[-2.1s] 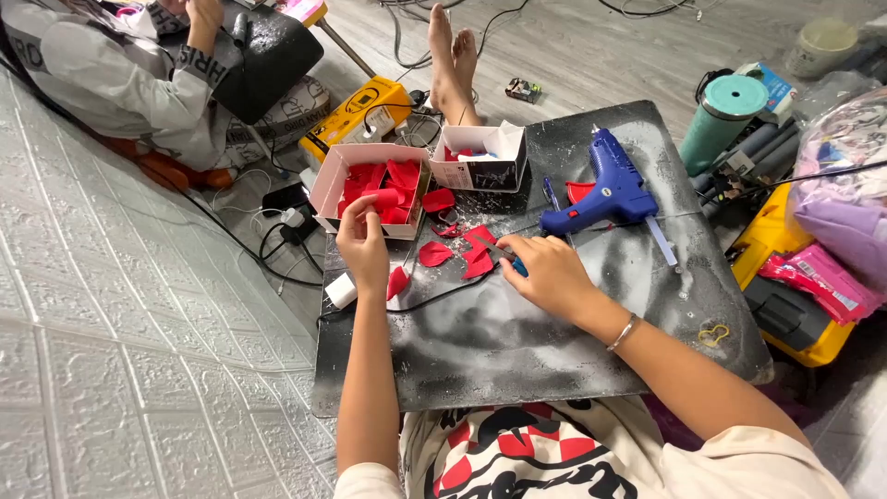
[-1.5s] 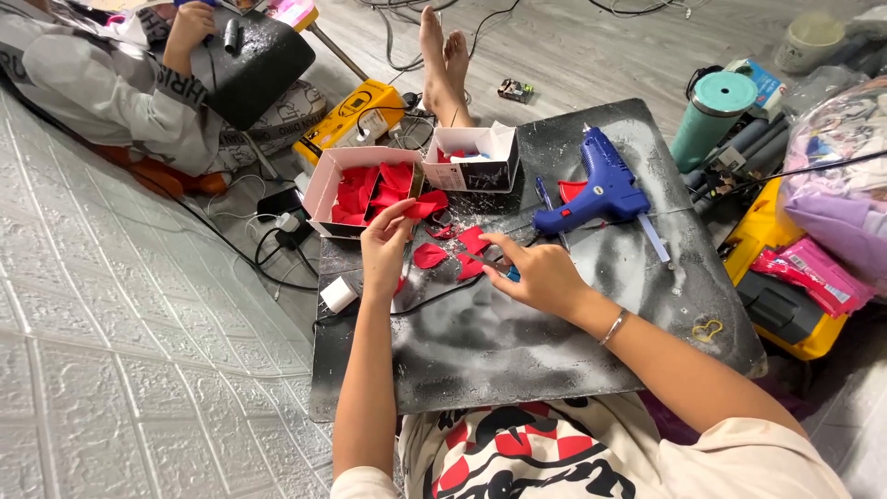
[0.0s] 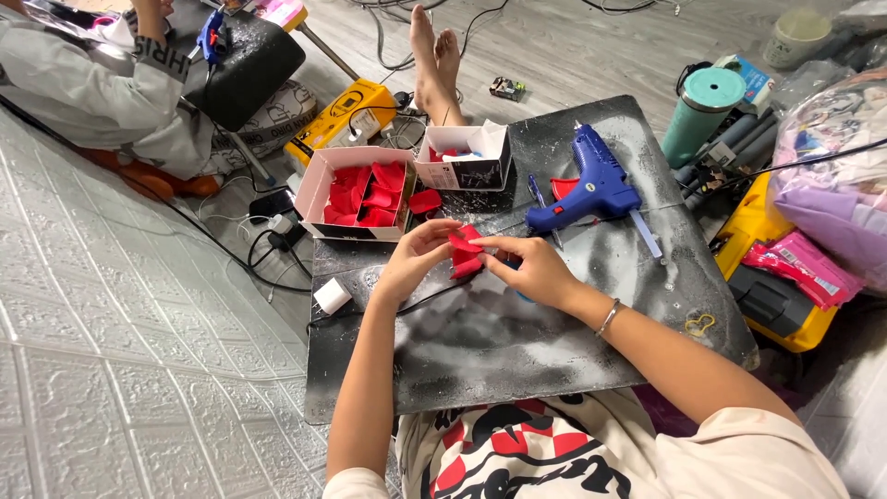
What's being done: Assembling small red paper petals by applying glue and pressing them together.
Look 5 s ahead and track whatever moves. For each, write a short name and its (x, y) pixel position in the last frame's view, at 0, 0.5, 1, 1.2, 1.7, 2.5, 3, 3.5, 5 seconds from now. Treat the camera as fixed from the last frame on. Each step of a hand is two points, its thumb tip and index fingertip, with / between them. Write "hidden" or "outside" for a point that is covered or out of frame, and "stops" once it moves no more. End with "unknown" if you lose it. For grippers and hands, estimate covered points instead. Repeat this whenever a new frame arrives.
red paper petal: (466, 248) (472, 251) (471, 237) (459, 228) (472, 250) (472, 243) (468, 244) (471, 235) (468, 235)
blue-handled scissors: (504, 259) (504, 263) (515, 248) (520, 242) (507, 266) (502, 264) (498, 263) (501, 261) hidden
left hand: (456, 246)/(458, 220) (472, 255)/(481, 248) (476, 250)/(483, 243) (460, 236)/(469, 232) (476, 255)/(481, 248) (482, 256)/(490, 252) (477, 251)/(482, 247) stops
right hand: (486, 259)/(473, 243) (486, 266)/(469, 238) (490, 246)/(479, 230) (498, 237)/(490, 211) (482, 263)/(470, 236) (490, 256)/(474, 237) (480, 271)/(472, 225) (486, 253)/(478, 236) (490, 249)/(475, 230)

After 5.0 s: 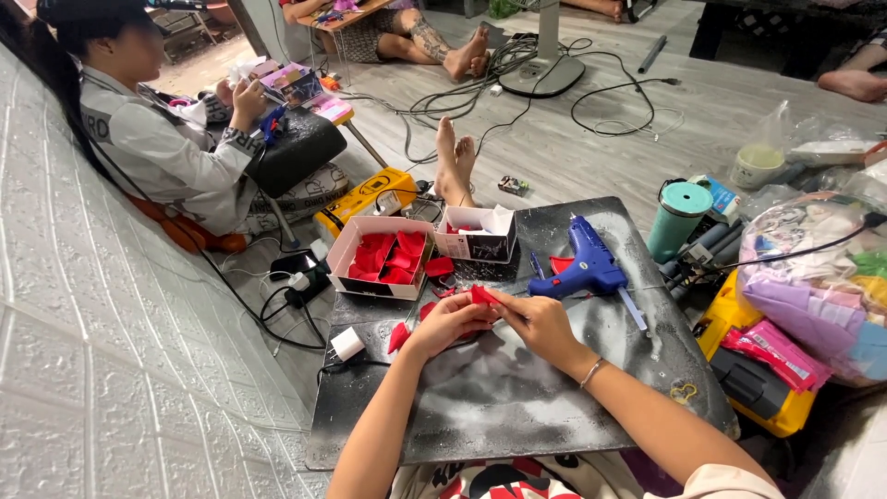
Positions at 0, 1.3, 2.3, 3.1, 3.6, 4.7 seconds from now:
red paper petal: (481, 295) (485, 295) (486, 292) (490, 309) (477, 285) (471, 278)
left hand: (483, 306)/(490, 305) (485, 306)/(495, 310) (482, 303)/(490, 302) (487, 309)/(496, 309) (475, 291)/(483, 295) (470, 287)/(477, 289)
right hand: (499, 308)/(488, 291) (500, 299)/(488, 284) (502, 299)/(491, 282) (498, 315)/(484, 299) (501, 303)/(495, 278) (507, 298)/(503, 269)

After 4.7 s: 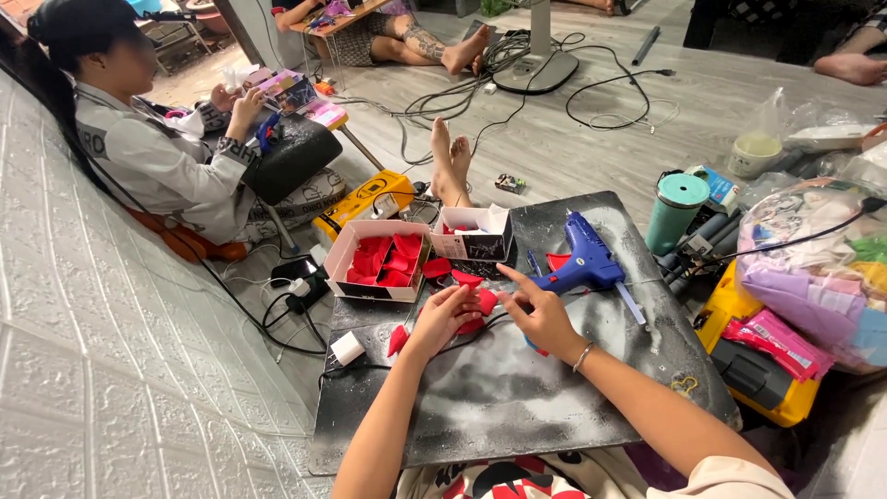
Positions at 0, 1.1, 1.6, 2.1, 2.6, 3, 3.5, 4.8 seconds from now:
red paper petal: (467, 279) (480, 290) (487, 297) (485, 293) (483, 293) (487, 306) (478, 287) (443, 273)
blue-handled scissors: (525, 319) (523, 319) (517, 322) (523, 320) (514, 321) (517, 327) (526, 317) (519, 347)
left hand: (467, 287)/(474, 289) (480, 298)/(489, 301) (485, 308)/(492, 312) (486, 307)/(493, 308) (482, 303)/(488, 307) (486, 313)/(494, 313) (478, 296)/(485, 298) (448, 284)/(453, 283)
right hand: (502, 297)/(497, 268) (505, 293)/(496, 280) (494, 313)/(483, 287) (501, 299)/(490, 284) (496, 317)/(488, 279) (497, 313)/(484, 300) (507, 292)/(501, 277) unknown

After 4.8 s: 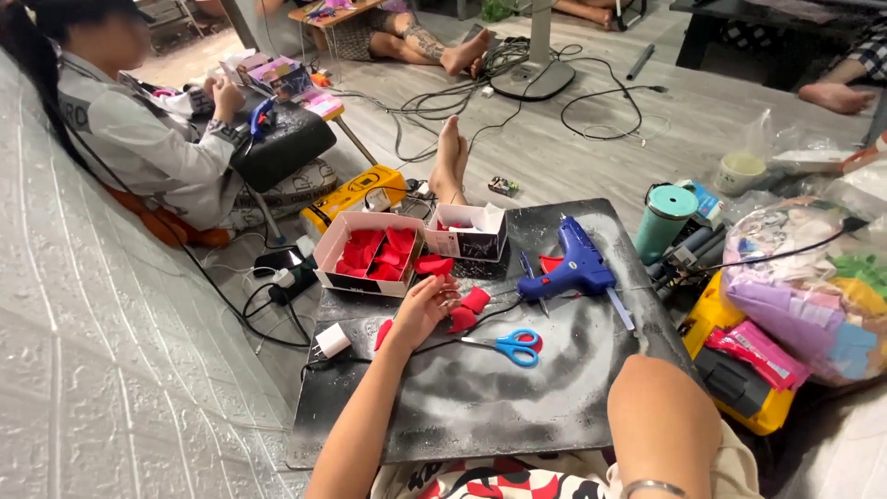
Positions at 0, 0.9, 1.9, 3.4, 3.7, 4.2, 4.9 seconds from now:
red paper petal: (435, 266) (431, 267) (483, 302) (473, 293) (464, 288) (475, 300) (461, 285)
blue-handled scissors: (507, 345) (500, 343) (513, 313) (511, 310) (501, 316) stops
left hand: (439, 278)/(445, 277) (431, 276)/(438, 276) (481, 307)/(489, 307) (472, 308)/(481, 309) (465, 296)/(473, 295) (472, 307)/(482, 304) (458, 289)/(471, 295)

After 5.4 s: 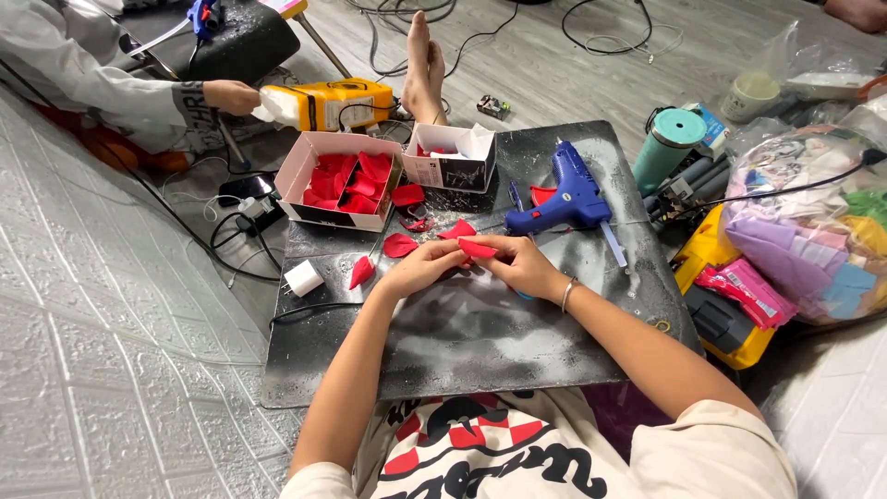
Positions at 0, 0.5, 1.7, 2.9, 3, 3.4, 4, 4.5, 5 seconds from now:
red paper petal: (477, 249) (481, 252) (461, 223) (460, 224) (461, 221) (444, 214) (466, 228) (455, 220) (470, 233)
left hand: (469, 252)/(475, 262) (472, 251)/(479, 248) (455, 230)/(462, 234) (459, 233)/(456, 238) (459, 232)/(456, 238) (442, 219)/(443, 230) (464, 239)/(460, 245) (452, 226)/(452, 234) (464, 241)/(464, 246)
right hand: (477, 259)/(461, 241) (483, 260)/(462, 233) (490, 237)/(480, 216) (486, 239)/(470, 223) (489, 233)/(474, 217) (488, 234)/(479, 204) (482, 234)/(471, 227) (485, 236)/(474, 210) (477, 240)/(466, 234)

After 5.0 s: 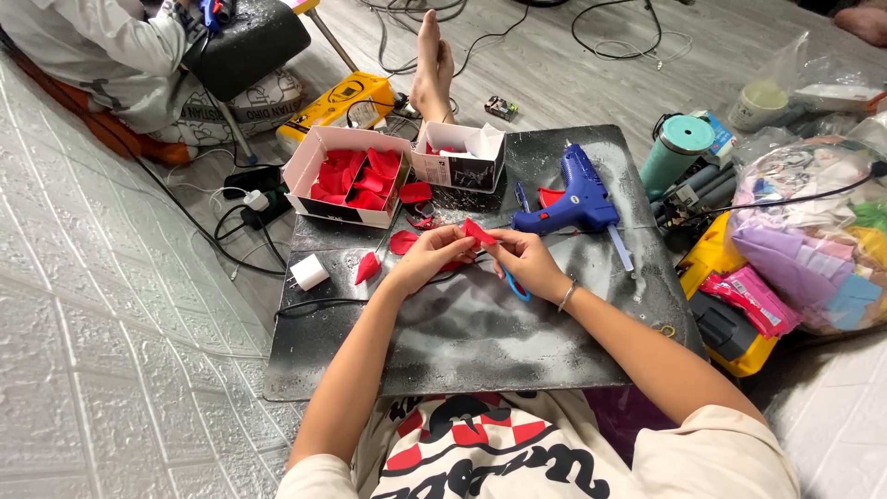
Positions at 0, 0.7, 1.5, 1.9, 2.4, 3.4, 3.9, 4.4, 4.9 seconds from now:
red paper petal: (478, 233) (469, 221) (471, 229) (474, 225) (465, 219) (470, 238) (471, 233) (472, 239) (476, 230)
right hand: (485, 240)/(474, 234) (484, 255)/(478, 221) (483, 252)/(472, 239) (490, 241)/(481, 228) (483, 259)/(482, 213) (485, 252)/(473, 236) (480, 256)/(473, 242) (480, 255)/(472, 241) (489, 243)/(481, 232)

